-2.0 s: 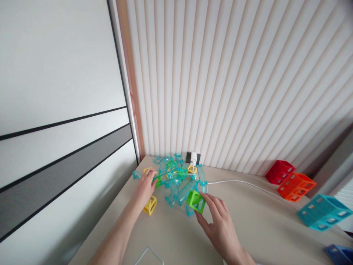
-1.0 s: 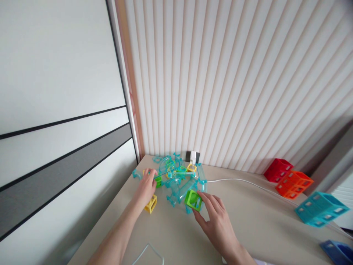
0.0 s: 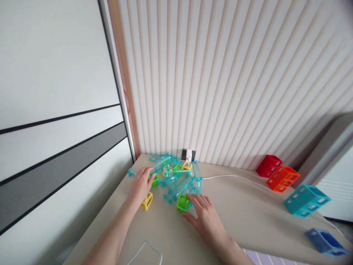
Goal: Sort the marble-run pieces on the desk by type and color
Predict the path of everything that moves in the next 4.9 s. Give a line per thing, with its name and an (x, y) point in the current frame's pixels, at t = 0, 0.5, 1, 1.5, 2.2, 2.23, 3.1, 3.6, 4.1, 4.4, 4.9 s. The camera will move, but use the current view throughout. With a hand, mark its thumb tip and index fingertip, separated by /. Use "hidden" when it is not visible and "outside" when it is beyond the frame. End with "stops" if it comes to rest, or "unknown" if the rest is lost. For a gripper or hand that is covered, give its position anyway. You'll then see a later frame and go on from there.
green cube frame: (184, 203) (181, 204) (193, 204) stops
clear teal straight tube: (161, 164) (158, 164) (159, 166) (165, 176) (158, 176) (158, 176) (159, 164) (156, 162) (159, 168) (160, 169) (162, 163)
clear teal straight tube: (179, 171) (179, 171) (179, 171) (179, 171) (185, 176) (185, 176) (187, 175) (206, 166) (196, 179) (189, 185) (179, 180)
left hand: (154, 174)/(155, 172) (149, 168)/(151, 169) (143, 166)/(147, 165) (150, 170)/(154, 170) (140, 168)/(146, 169) (140, 167)/(146, 169) (148, 169)/(150, 168) (146, 168)/(146, 167) (157, 174)/(156, 172) (162, 180)/(162, 168) (169, 183)/(163, 175)
right hand: (185, 213)/(185, 196) (183, 214)/(183, 194) (191, 200)/(189, 190) (186, 200)/(186, 184) (194, 190)/(192, 180) (194, 190)/(193, 179) (198, 187)/(196, 185) (213, 180)/(214, 180) (210, 180)/(209, 181) (204, 183)/(202, 186) (207, 181)/(203, 182)

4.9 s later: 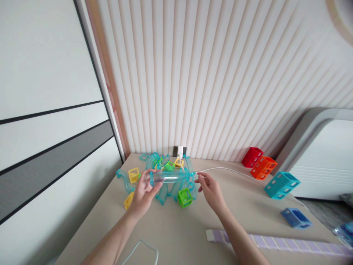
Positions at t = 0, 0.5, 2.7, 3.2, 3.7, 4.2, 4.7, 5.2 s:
clear teal straight tube: (170, 177) (161, 172) (156, 169) (157, 179) (149, 197) (166, 184) (169, 179) (169, 179)
clear teal straight tube: (189, 165) (189, 165) hidden (197, 156) (204, 153) (196, 210) (170, 236) (171, 231)
left hand: (160, 181)/(154, 173) (154, 177)/(146, 172) (149, 174)/(142, 170) (147, 183)/(142, 177) (146, 201)/(139, 195) (159, 189)/(156, 181) (160, 188)/(158, 178) (151, 228)/(157, 213)
right hand: (197, 176)/(194, 177) (193, 185)/(195, 190) unknown

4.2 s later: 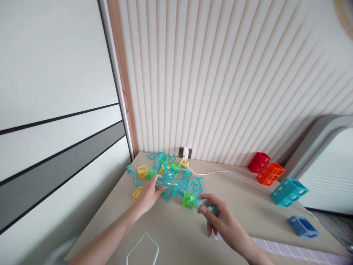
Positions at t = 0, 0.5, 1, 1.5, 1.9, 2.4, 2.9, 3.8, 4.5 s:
clear teal straight tube: (172, 183) (175, 178) (175, 178) (175, 178) (175, 178) (176, 160) (187, 149) (186, 196) (191, 180)
clear teal straight tube: (200, 204) (176, 227) (177, 223) (178, 225) (180, 224) (179, 224) (181, 225) (183, 212) (182, 214)
left hand: (166, 186)/(162, 179) (166, 186)/(165, 176) (157, 221)/(163, 208) (159, 225)/(167, 210) (163, 226)/(168, 211) (158, 218)/(165, 207) (171, 234)/(175, 216) (174, 219)/(176, 209) (174, 222)/(178, 204)
right hand: (200, 206)/(197, 199) (183, 230)/(182, 224) (190, 236)/(184, 217) (188, 182)/(184, 179) (179, 172)/(176, 168) (183, 163)/(180, 163) (191, 154)/(187, 154) (191, 206)/(192, 205) (193, 189)/(192, 182)

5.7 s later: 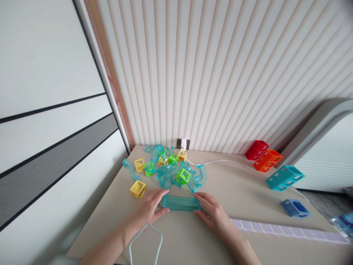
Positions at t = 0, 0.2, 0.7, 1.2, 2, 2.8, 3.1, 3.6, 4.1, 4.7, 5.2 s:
clear teal straight tube: (156, 155) (156, 155) (156, 155) (156, 155) (156, 155) (156, 155) (156, 155) (156, 155) (173, 175) (181, 194) (182, 198)
left hand: (167, 208)/(168, 191) (166, 209)/(168, 191) (165, 209)/(167, 191) (164, 209)/(167, 190) (164, 208)/(166, 190) (142, 181)/(146, 177) (154, 166)/(151, 159) (151, 163)/(152, 159) (165, 174)/(165, 181) (171, 188)/(173, 192) (164, 205)/(167, 190)
right hand: (197, 210)/(191, 195) (197, 212)/(191, 196) (197, 211)/(192, 194) (197, 210)/(193, 193) (197, 210)/(192, 194) (202, 208)/(196, 196) (203, 207)/(197, 199) (202, 207)/(196, 200) (203, 202)/(204, 186) (199, 201)/(195, 191) (198, 205)/(195, 189)

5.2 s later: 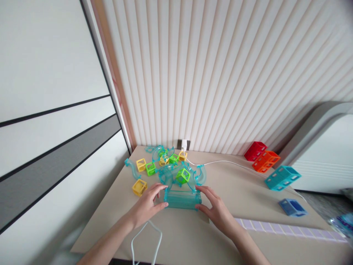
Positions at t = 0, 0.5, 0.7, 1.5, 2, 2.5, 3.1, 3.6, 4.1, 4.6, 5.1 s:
clear teal straight tube: (183, 196) (182, 195) (182, 195) (182, 195) (182, 196) (183, 196) (184, 197) (192, 192) (199, 192) (186, 198) (182, 200)
clear teal straight tube: (183, 200) (182, 200) (182, 200) (182, 199) (182, 200) (183, 200) (184, 201) (192, 195) (199, 196) (187, 202) (182, 204)
clear teal straight tube: (183, 205) (182, 204) (182, 204) (182, 204) (182, 206) (183, 205) (184, 206) (192, 201) (199, 201) (187, 206) (182, 209)
left hand: (165, 202)/(168, 188) (166, 204)/(167, 189) (166, 204)/(167, 190) (167, 208)/(167, 192) (167, 208)/(167, 197) (166, 208)/(167, 199) (168, 209)/(166, 201) (176, 203)/(175, 193) (182, 204)/(181, 196) (169, 210)/(169, 200) (164, 212)/(165, 201)
right hand: (197, 203)/(195, 188) (197, 206)/(194, 188) (197, 206)/(195, 187) (198, 209)/(193, 196) (199, 209)/(195, 197) (200, 210)/(195, 198) (200, 209)/(198, 202) (209, 203)/(206, 195) (215, 204)/(212, 197) (203, 209)/(202, 203) (199, 214)/(197, 205)

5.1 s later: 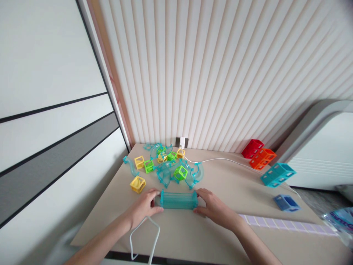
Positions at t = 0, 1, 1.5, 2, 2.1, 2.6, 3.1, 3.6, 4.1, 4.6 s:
green cube frame: (180, 173) (180, 173) (179, 175) (184, 173) (186, 171) (194, 166) (198, 156) (193, 156) (188, 158) (187, 160)
clear teal track tube: hidden hidden hidden hidden hidden hidden hidden (185, 170) (179, 163) (183, 162)
left hand: (161, 208)/(163, 198) (146, 195)/(151, 191) (127, 172)/(128, 169) (141, 175)/(146, 172) (150, 176)/(155, 174) (173, 179)/(177, 175) (189, 189)/(193, 181) (186, 175)/(188, 175) (175, 159)/(179, 158) (172, 157)/(174, 157)
right hand: (195, 210)/(193, 201) (187, 170)/(183, 169) (176, 173)/(171, 168) (183, 174)/(179, 173) (185, 171)/(181, 170) (195, 163)/(192, 164) (199, 152)/(201, 151) (192, 152)/(194, 150) (188, 152)/(190, 150) (188, 163)/(186, 157)

